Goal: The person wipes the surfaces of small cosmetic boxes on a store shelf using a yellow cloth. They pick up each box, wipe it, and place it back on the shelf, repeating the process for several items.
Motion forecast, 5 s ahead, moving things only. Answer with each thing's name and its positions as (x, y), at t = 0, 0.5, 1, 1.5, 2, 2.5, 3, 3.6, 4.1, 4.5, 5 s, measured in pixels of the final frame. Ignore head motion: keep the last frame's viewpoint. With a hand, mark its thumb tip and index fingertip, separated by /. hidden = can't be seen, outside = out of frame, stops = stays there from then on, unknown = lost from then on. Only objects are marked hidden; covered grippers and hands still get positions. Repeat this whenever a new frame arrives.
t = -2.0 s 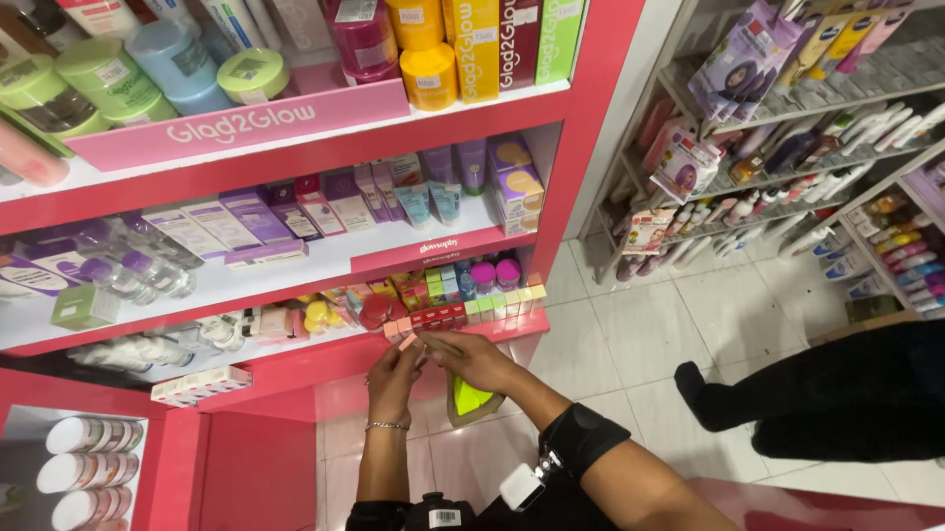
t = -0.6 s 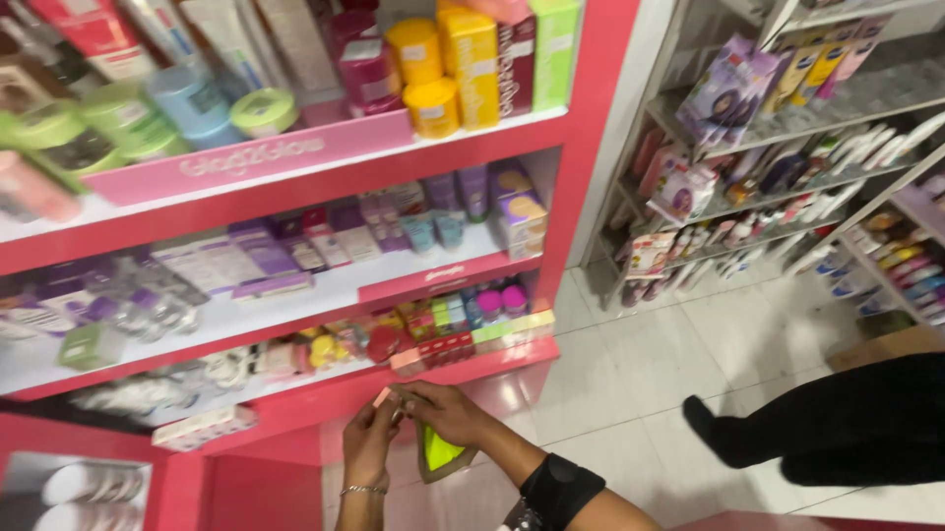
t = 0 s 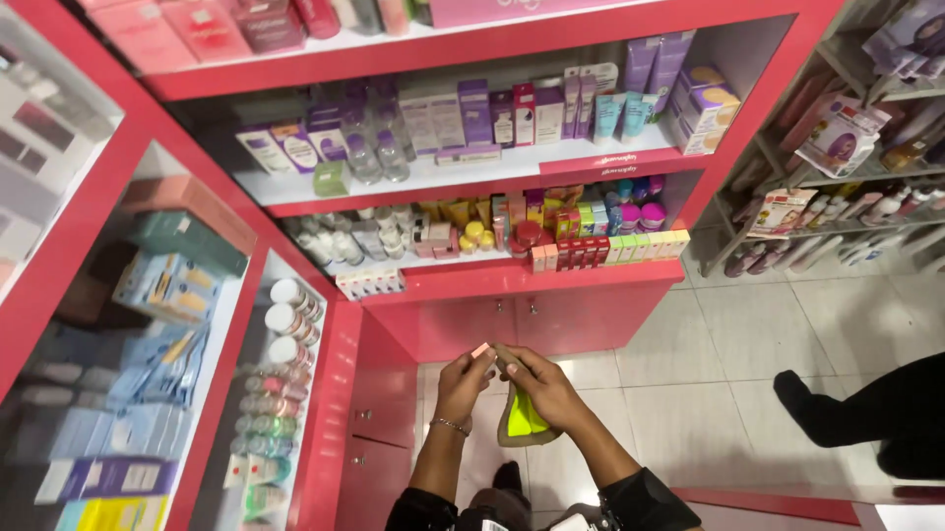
small peach-pink cosmetic box: (480, 351) (522, 492) outside outside outside outside outside outside outside outside (545, 502)
yellow cloth with brown edge: (524, 412) outside outside outside outside outside outside outside outside outside outside
left hand: (489, 352)/(493, 351) (527, 499)/(528, 480) outside outside outside outside outside outside outside outside (552, 510)/(547, 491)
right hand: (508, 364)/(497, 348) (544, 521)/(529, 492) outside outside outside outside outside outside outside outside outside/(561, 511)

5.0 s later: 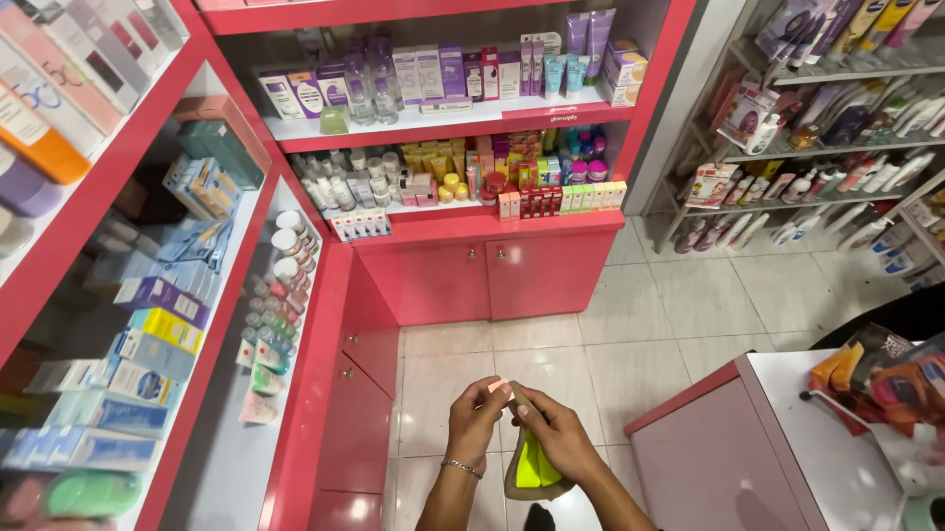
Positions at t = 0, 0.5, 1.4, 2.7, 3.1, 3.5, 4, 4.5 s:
small peach-pink cosmetic box: (498, 386) (503, 322) (483, 235) (439, 204) (441, 196) (456, 195) (464, 203) (498, 196)
yellow cloth with brown edge: (534, 463) (536, 378) (505, 271) (470, 220) (468, 224) (472, 231) (484, 239) (522, 234)
left hand: (502, 388)/(500, 382) (508, 322)/(512, 323) (489, 235)/(487, 235) (445, 201)/(440, 196) (446, 196)/(444, 193) (458, 196)/(456, 193) (465, 199)/(471, 205) (496, 190)/(496, 197)
right hand: (519, 408)/(510, 387) (525, 333)/(517, 320) (498, 238)/(495, 230) (455, 192)/(447, 188) (453, 191)/(449, 186) (460, 197)/(459, 190) (472, 207)/(474, 195) (512, 207)/(513, 192)

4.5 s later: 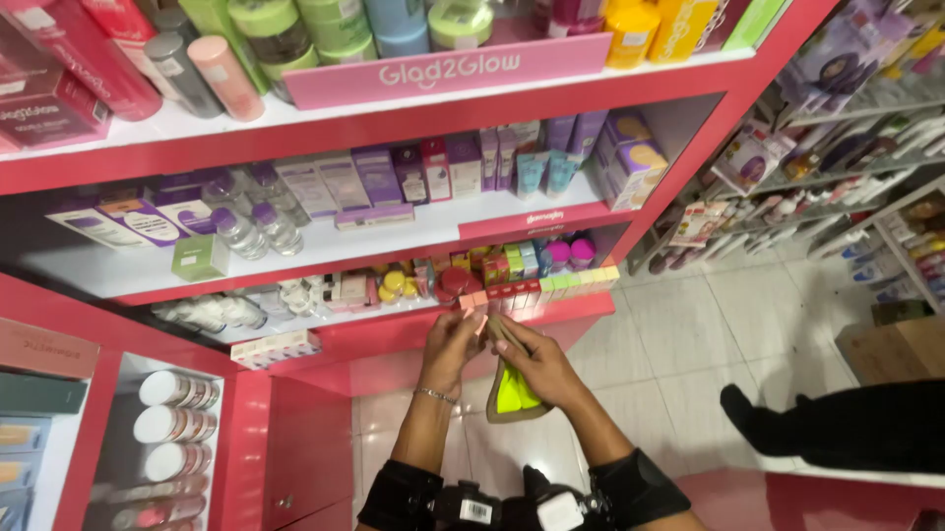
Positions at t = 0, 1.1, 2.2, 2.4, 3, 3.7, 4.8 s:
small peach-pink cosmetic box: (477, 322) (499, 313) (506, 326) (504, 322) (520, 328) (517, 316) (518, 311)
yellow cloth with brown edge: (515, 386) (548, 362) (547, 385) (551, 386) (552, 387) (558, 378) (562, 376)
left hand: (474, 318)/(474, 318) (507, 316)/(507, 310) (519, 328)/(512, 326) (518, 329)/(508, 320) (536, 335)/(520, 325) (528, 320)/(528, 312) (529, 317)/(524, 305)
right hand: (500, 350)/(496, 318) (526, 321)/(513, 295) (534, 335)/(521, 312) (537, 336)/(522, 312) (541, 331)/(527, 310) (544, 331)/(532, 304) (547, 329)/(534, 301)

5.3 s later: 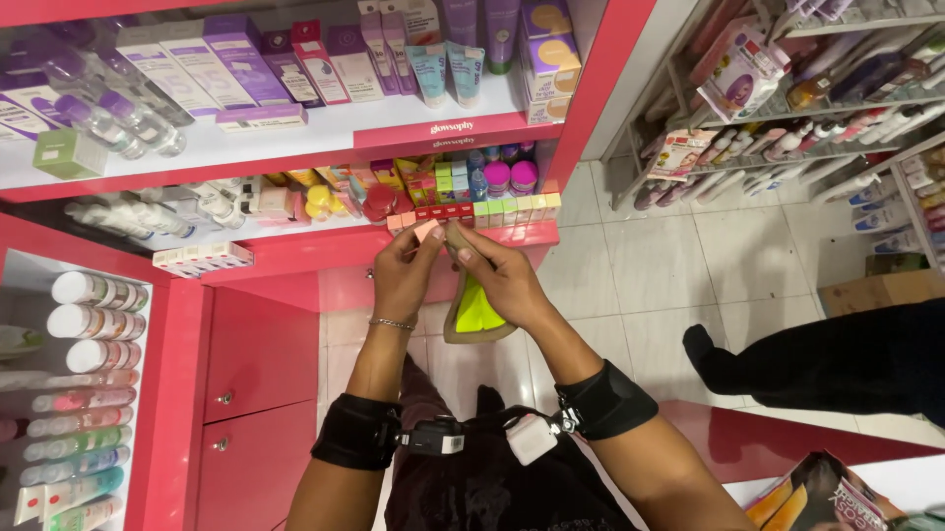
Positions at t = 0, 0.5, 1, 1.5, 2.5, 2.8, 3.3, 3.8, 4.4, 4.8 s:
small peach-pink cosmetic box: (425, 230) (431, 237) (432, 243) (425, 239) (444, 239) (409, 238) (370, 232) (351, 230) (380, 248) (387, 259)
yellow cloth with brown edge: (475, 307) (474, 302) (475, 304) (472, 313) (474, 308) (449, 303) (406, 292) (397, 295) (415, 309) (410, 314)
left hand: (441, 234)/(439, 220) (439, 240)/(445, 231) (442, 245)/(443, 230) (440, 245)/(426, 232) (455, 241)/(446, 227) (420, 242)/(416, 237) (375, 236)/(375, 234) (359, 232)/(362, 234) (376, 242)/(378, 238) (381, 253)/(377, 253)
right hand: (461, 252)/(454, 222) (460, 254)/(456, 225) (460, 252)/(455, 224) (457, 257)/(451, 227) (468, 256)/(466, 224) (437, 259)/(432, 229) (390, 246)/(383, 225) (381, 250)/(377, 231) (395, 260)/(392, 239) (394, 265)/(392, 243)

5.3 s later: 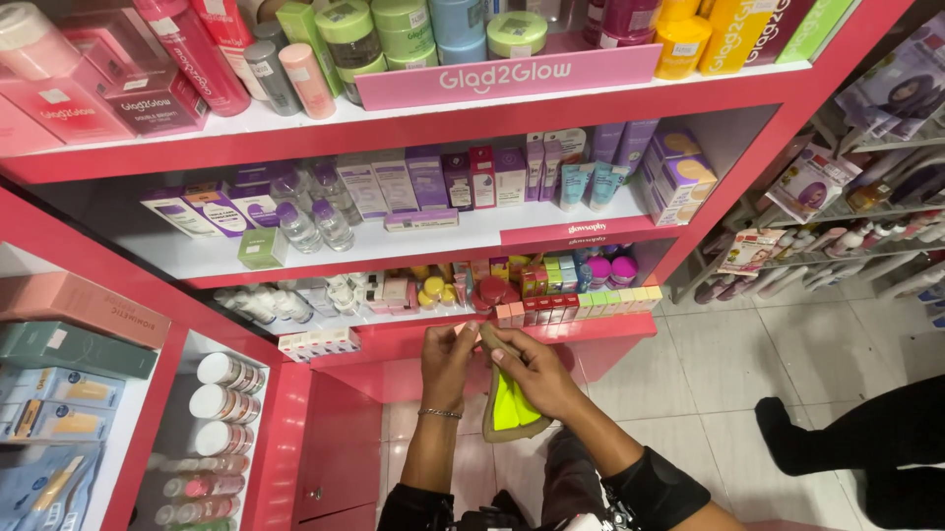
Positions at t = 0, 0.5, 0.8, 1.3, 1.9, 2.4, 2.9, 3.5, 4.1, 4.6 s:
left hand: (474, 328)/(464, 329) (479, 332)/(467, 331) (480, 329)/(468, 330) (476, 328)/(467, 326) (488, 337)/(473, 340) (487, 337)/(481, 328) (472, 330)/(476, 329) (491, 338)/(486, 330) stops
right hand: (496, 353)/(490, 333) (498, 351)/(491, 337) (499, 350)/(490, 331) (498, 357)/(492, 335) (500, 358)/(491, 341) (503, 359)/(496, 338) (498, 360)/(490, 340) (504, 351)/(502, 315) (500, 358)/(496, 325) (502, 357)/(497, 323)

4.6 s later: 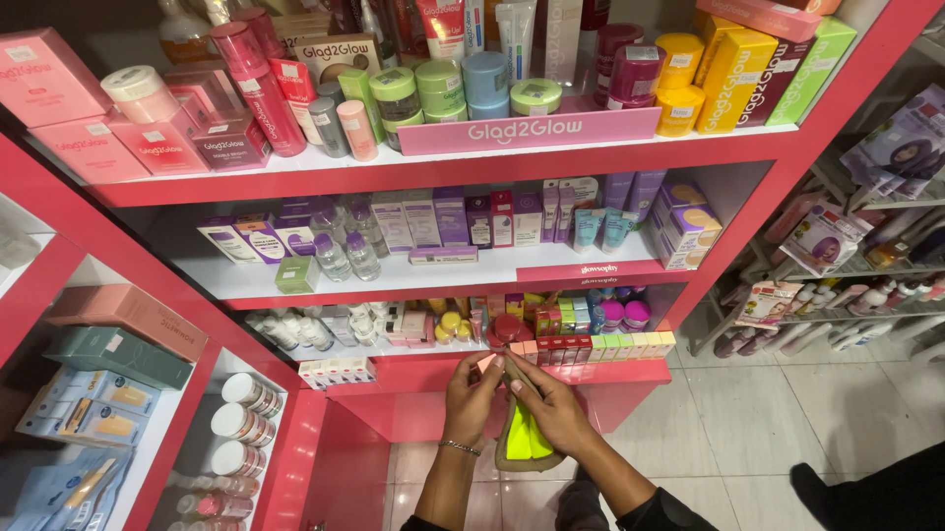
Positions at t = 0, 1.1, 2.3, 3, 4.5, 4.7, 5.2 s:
small peach-pink cosmetic box: (487, 363) (503, 383) (509, 417) (517, 516) (518, 486) (530, 448) (496, 393)
yellow cloth with brown edge: (526, 434) (537, 444) (546, 498) outside outside (533, 522) (508, 459)
left hand: (498, 362)/(493, 353) (497, 378)/(503, 370) (515, 425)/(508, 416) (528, 525)/(506, 514) (535, 490)/(509, 482) (533, 453)/(511, 450) (500, 395)/(496, 394)
right hand: (513, 384)/(510, 352) (522, 395)/(523, 362) (532, 442)/(527, 410) outside/(539, 526) (523, 530)/(532, 466) (526, 477)/(533, 431) (502, 412)/(510, 370)

